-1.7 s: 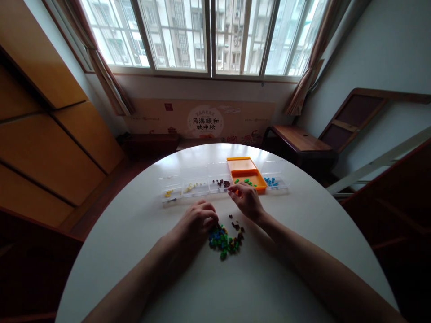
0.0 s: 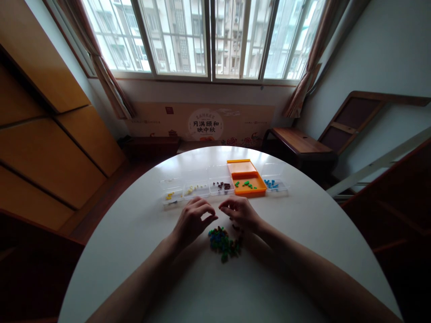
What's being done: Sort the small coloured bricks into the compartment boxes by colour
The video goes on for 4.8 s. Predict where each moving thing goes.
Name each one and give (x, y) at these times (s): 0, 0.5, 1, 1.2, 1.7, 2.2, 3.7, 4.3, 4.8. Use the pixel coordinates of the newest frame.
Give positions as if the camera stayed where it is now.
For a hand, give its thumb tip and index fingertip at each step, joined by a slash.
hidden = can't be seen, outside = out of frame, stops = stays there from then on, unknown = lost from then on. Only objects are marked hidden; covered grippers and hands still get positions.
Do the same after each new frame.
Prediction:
small brown brick: (220, 208) (229, 184) hidden hidden hidden hidden hidden hidden hidden
small brown brick: (231, 219) (231, 219) (231, 219) (231, 219) (230, 218) (227, 216) (221, 216) (220, 215) (224, 188)
left hand: (217, 215)/(213, 217) (216, 216)/(213, 218) (218, 218)/(218, 219) (218, 219)/(218, 220) (216, 220)/(219, 223) (220, 220)/(220, 225) (219, 216)/(219, 219) (217, 216)/(218, 219) (214, 214)/(215, 213)
right hand: (221, 209)/(219, 209) (231, 184)/(229, 183) (235, 200)/(233, 199) (236, 216)/(234, 216) (224, 220)/(222, 221) (228, 217)/(226, 217) (222, 217)/(221, 219) (221, 217)/(220, 218) (225, 189)/(223, 188)

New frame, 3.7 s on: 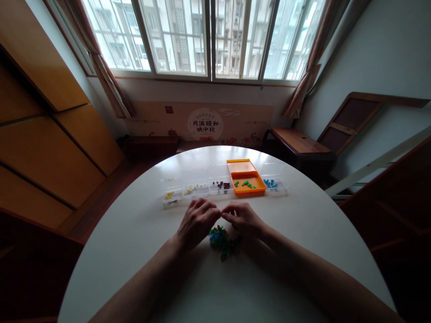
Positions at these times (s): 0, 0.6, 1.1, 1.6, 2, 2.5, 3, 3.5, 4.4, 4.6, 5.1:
small brown brick: (221, 214) (220, 213) (224, 187) hidden hidden hidden hidden hidden hidden hidden hidden
left hand: (219, 214)/(219, 217) (217, 214)/(218, 217) (214, 212)/(215, 211) (214, 210)/(214, 209) (215, 211)/(216, 209) (213, 210)/(215, 209) (214, 210)/(215, 210) (214, 210)/(215, 210) (219, 218)/(219, 218) (219, 217)/(218, 219) (216, 213)/(216, 215)
right hand: (222, 215)/(221, 217) (221, 215)/(220, 216) (225, 187)/(223, 187) (233, 210)/(228, 207) (237, 228)/(233, 225) (228, 227)/(225, 224) (227, 229)/(223, 229) (226, 229)/(223, 229) (223, 215)/(223, 216) stops

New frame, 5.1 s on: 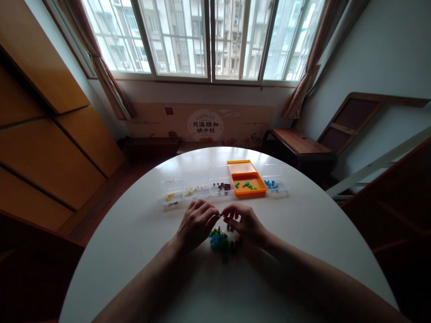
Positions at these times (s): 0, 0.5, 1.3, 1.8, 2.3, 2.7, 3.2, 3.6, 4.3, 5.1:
small brown brick: (221, 215) (223, 208) (228, 189) hidden hidden hidden hidden hidden hidden hidden
small brown brick: (228, 228) (228, 228) (228, 228) (223, 227) (220, 212) (223, 199) (229, 180) hidden hidden hidden
small brown brick: hidden hidden hidden hidden hidden hidden hidden (218, 224) (218, 212) (220, 203)
left hand: (218, 216)/(217, 218) (218, 217)/(217, 219) (225, 231)/(230, 229) (224, 225)/(224, 229) (218, 210)/(220, 212) (212, 207)/(212, 209) (215, 230)/(218, 227) (218, 225)/(220, 224) (216, 214)/(215, 214) (212, 212)/(210, 209)
right hand: (224, 220)/(223, 217) (226, 207)/(225, 211) (232, 191)/(228, 191) (231, 202)/(227, 201) (220, 214)/(222, 212) (225, 202)/(224, 201) (229, 183)/(228, 181) (232, 198)/(229, 196) (220, 213)/(218, 213) (224, 204)/(223, 204)

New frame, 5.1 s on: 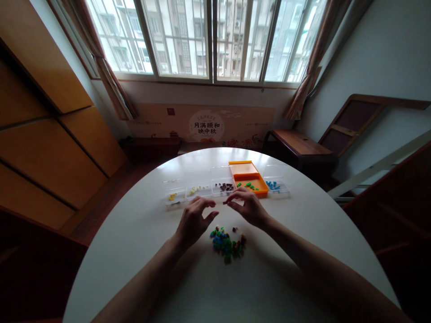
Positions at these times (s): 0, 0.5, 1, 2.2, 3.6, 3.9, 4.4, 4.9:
small brown brick: (224, 203) (233, 183) hidden hidden hidden hidden hidden hidden
small brown brick: (217, 229) (217, 229) (217, 228) (229, 200) hidden hidden hidden hidden
small brown brick: (234, 230) (234, 230) (234, 230) (234, 230) (226, 225) (224, 213) (223, 210) (233, 187)
left hand: (216, 211)/(215, 208) (208, 222)/(215, 224) (216, 226)/(218, 232) (218, 208)/(217, 213) (224, 227)/(225, 231) (224, 213)/(224, 215) (223, 208)/(223, 211) (218, 223)/(222, 222)
right hand: (228, 203)/(227, 203) (233, 184)/(231, 181) (235, 202)/(232, 202) (231, 201)/(230, 202) (236, 196)/(233, 197) (231, 203)/(229, 201) (224, 211)/(225, 211) (234, 189)/(231, 188)

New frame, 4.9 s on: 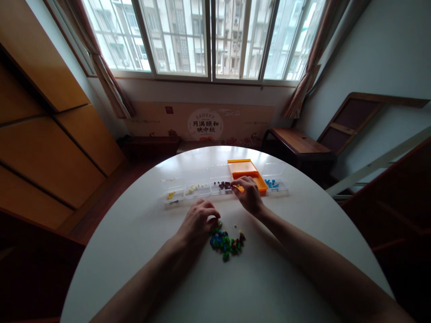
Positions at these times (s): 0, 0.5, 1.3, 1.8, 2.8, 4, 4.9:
small brown brick: hidden hidden hidden hidden (237, 232) (228, 188) hidden
left hand: (216, 221)/(221, 220) (220, 220)/(225, 217) (210, 227)/(214, 227) (212, 233)/(213, 235) (221, 234)/(223, 236) (219, 209)/(219, 208) (215, 227)/(222, 228)
right hand: (233, 187)/(230, 186) (237, 186)/(233, 185) (235, 243)/(235, 236) (236, 264)/(239, 241) (237, 233)/(242, 233) (228, 189)/(228, 189) (244, 238)/(242, 232)

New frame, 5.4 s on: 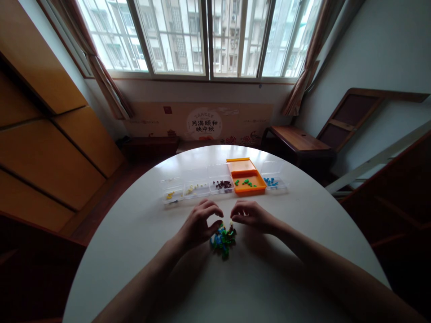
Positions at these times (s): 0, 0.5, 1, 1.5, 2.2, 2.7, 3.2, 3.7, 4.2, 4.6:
small brown brick: (232, 218) (224, 213) (222, 204) (225, 186) hidden hidden hidden hidden hidden hidden
small brown brick: hidden hidden hidden hidden hidden hidden (231, 231) (226, 214) (224, 212) (224, 209)
left hand: (220, 221)/(222, 220) (224, 215)/(222, 214) (222, 213)/(218, 212) (218, 217)/(222, 216) (226, 232)/(233, 232) (227, 237)/(235, 235) (229, 237)/(235, 235) (223, 214)/(226, 216) (222, 210)/(223, 212) (222, 210)/(222, 216)
right hand: (231, 219)/(232, 220) (224, 210)/(224, 215) (222, 204)/(222, 206) (227, 187)/(224, 187) (236, 201)/(233, 200) (235, 203)/(233, 204) (234, 205)/(232, 205) (232, 209)/(229, 206) (225, 214)/(228, 212) (227, 211)/(226, 211)

